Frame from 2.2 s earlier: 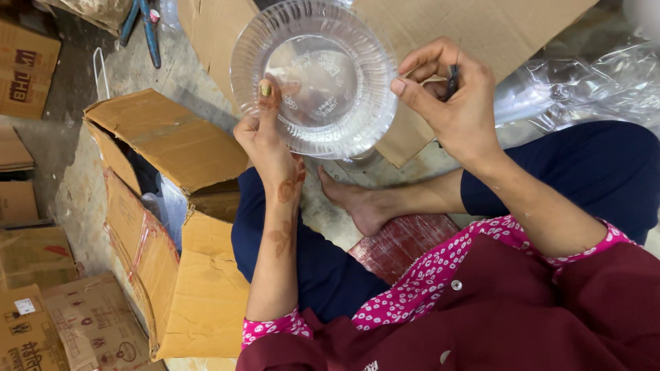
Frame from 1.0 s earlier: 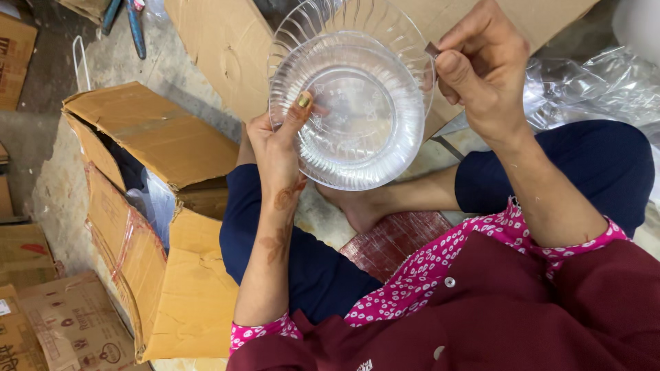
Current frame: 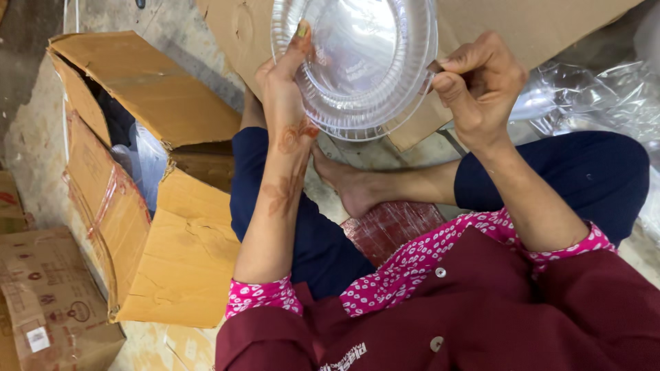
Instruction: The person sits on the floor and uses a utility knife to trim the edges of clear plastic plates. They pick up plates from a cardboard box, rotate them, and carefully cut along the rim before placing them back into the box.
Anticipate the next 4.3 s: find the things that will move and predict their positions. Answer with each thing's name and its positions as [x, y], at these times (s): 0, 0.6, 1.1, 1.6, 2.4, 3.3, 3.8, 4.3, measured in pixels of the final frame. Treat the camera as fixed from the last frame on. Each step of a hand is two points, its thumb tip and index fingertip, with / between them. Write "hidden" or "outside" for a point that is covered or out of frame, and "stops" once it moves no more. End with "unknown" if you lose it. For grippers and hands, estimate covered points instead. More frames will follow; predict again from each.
small dark utility knife: [439, 67] [434, 63] [372, 143] [456, 63] [437, 65] [465, 49] [474, 41] [489, 57]
stack of clear plastic plates: [354, 49] [354, 36] [332, 26] [347, 33] [361, 38] [331, 37] [340, 45] [349, 48]
left hand: [302, 43]/[313, 29] [301, 31]/[313, 22] [285, 14]/[299, 13] [289, 28]/[304, 32] [304, 30]/[309, 38] [275, 30]/[289, 45] [288, 31]/[299, 55] [302, 32]/[318, 47]
right hand: [440, 76]/[453, 72] [437, 74]/[449, 70] [368, 138]/[370, 141] [465, 77]/[477, 62] [439, 77]/[456, 63] [473, 59]/[482, 44] [478, 49]/[481, 37] [439, 55]/[448, 38]

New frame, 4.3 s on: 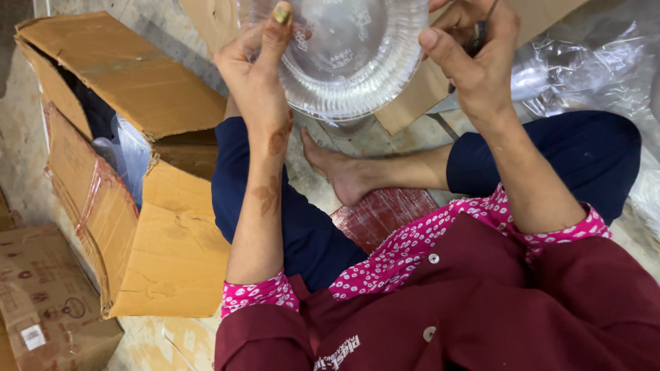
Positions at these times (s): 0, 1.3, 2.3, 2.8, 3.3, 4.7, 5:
small dark utility knife: [477, 36] [452, 36] [401, 94] [382, 115] [402, 144] [381, 79] [379, 83]
stack of clear plastic plates: [332, 29] [355, 79] [347, 103] [310, 106] [286, 108] hidden hidden
clear ribbed plastic plate: hidden [387, 61] [415, 89] [361, 169] hidden hidden hidden
stack of clear plastic plates: hidden hidden hidden hidden hidden [323, 111] [344, 108]
left hand: [282, 12]/[300, 28] [308, 39]/[320, 44] [371, 83]/[352, 73] unknown
right hand: [426, 34]/[435, 17] [421, 25]/[422, 42] [415, 44]/[407, 57] [362, 129]/[352, 124] [382, 116]/[385, 112] [348, 79]/[342, 77] [361, 82]/[350, 89]

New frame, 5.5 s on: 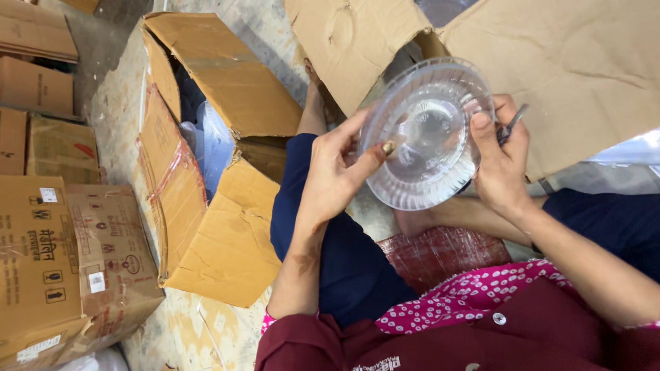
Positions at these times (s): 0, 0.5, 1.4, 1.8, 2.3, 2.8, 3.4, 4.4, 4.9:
small dark utility knife: [506, 130] [539, 126] [511, 127] [498, 127] [493, 142] [496, 150] [493, 138] [530, 160] [515, 159]
stack of clear plastic plates: [428, 134] [430, 147] [424, 165] [434, 194] [436, 206] [432, 211] [422, 202] [385, 184] [387, 192]
left hand: [389, 152]/[388, 108] [385, 152]/[392, 112] [388, 143]/[387, 119] [407, 161]/[416, 118] [412, 172]/[427, 119] [413, 165]/[423, 121] [408, 156]/[414, 116] [363, 150]/[363, 115] [359, 155]/[361, 115]
right hand: [480, 114]/[470, 117] [500, 108]/[502, 106] [557, 92]/[529, 108] [511, 134]/[508, 125] [505, 153]/[502, 144] [516, 164]/[504, 153] [507, 156]/[492, 150] [479, 164]/[453, 136] [457, 164]/[440, 147]

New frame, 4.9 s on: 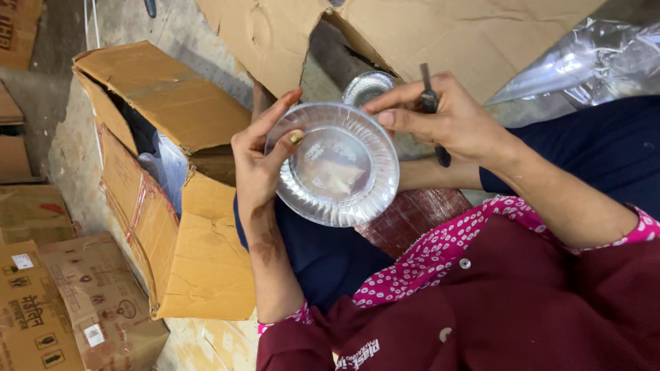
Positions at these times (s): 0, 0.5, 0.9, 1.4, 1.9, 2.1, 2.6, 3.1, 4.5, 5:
small dark utility knife: [430, 105] [410, 136] [486, 193] [534, 227] [525, 206] [516, 202] [508, 204] [483, 209] [513, 181] [503, 201]
stack of clear plastic plates: [332, 164] [347, 206] [428, 245] [447, 259] [433, 239] [431, 236] [430, 246] [430, 246] [457, 227] [459, 230]
left hand: [301, 137]/[292, 99] [316, 181]/[313, 156] [405, 214]/[407, 195] [429, 227]/[435, 206] [418, 205]/[433, 190] [422, 210]/[431, 193] [430, 221]/[434, 205] [429, 222]/[436, 207] [443, 198]/[448, 214] [445, 197]/[451, 214]
right hand: [382, 121]/[367, 111] [384, 163]/[367, 154] [459, 211]/[443, 202] [498, 239]/[481, 222] [492, 224]/[478, 204] [490, 225]/[475, 204] [484, 218]/[465, 201] [463, 225]/[453, 200] [502, 175]/[506, 189] [504, 200]/[513, 197]

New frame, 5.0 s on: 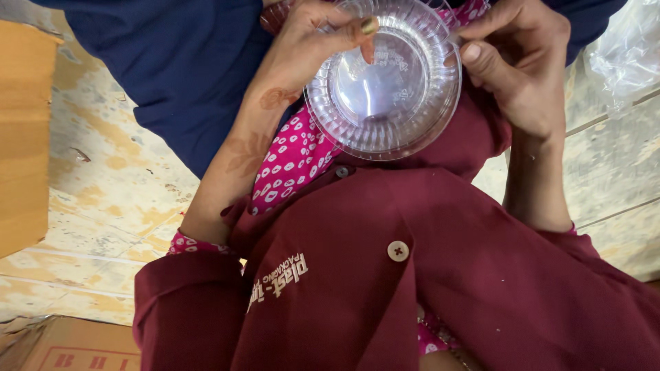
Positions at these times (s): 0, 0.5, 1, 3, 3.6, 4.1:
small dark utility knife: [459, 41] [451, 46] [418, 123] hidden hidden outside
stack of clear plastic plates: [383, 79] [381, 84] [390, 57] outside outside [364, 2]
left hand: [372, 26]/[369, 53] [372, 26]/[365, 61] [352, 18]/[352, 46] outside outside outside
right hand: [466, 43]/[470, 36] [458, 53]/[463, 47] [427, 131]/[436, 112] outside outside outside

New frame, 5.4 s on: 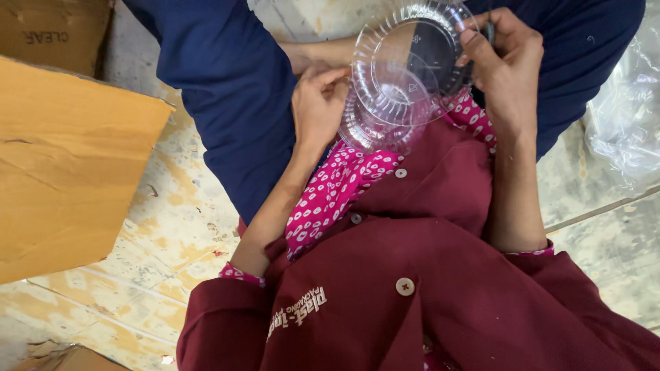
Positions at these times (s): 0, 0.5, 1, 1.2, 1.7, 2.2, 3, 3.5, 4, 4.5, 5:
small dark utility knife: [488, 36] [450, 25] [432, 98] [433, 112] [430, 142] [437, 153] [426, 144] [437, 167] [437, 175] [443, 184] [415, 156]
stack of clear plastic plates: [382, 111] [356, 106] stops
clear ribbed plastic plate: [415, 60] [371, 73] [361, 123] [362, 160] [378, 182] [389, 190] [385, 188] [389, 198] [388, 205] [375, 198] [379, 199]
left hand: [340, 81]/[343, 70] [324, 54]/[336, 52] [353, 75]/[353, 63] [371, 101]/[383, 99] [400, 137]/[397, 139] [398, 145]/[406, 147] [395, 135]/[396, 144] [399, 150]/[404, 154] [399, 159]/[403, 164] [374, 141]/[378, 152] [398, 147]/[381, 154]
right hand: [468, 34]/[465, 33] [449, 32]/[423, 38] [401, 102]/[395, 86] [403, 116]/[399, 92] [433, 132]/[437, 123] [441, 152]/[448, 150] [432, 139]/[440, 135] [441, 164]/[451, 162] [441, 174]/[448, 172] [447, 176]/[453, 173] [421, 153]/[430, 155]

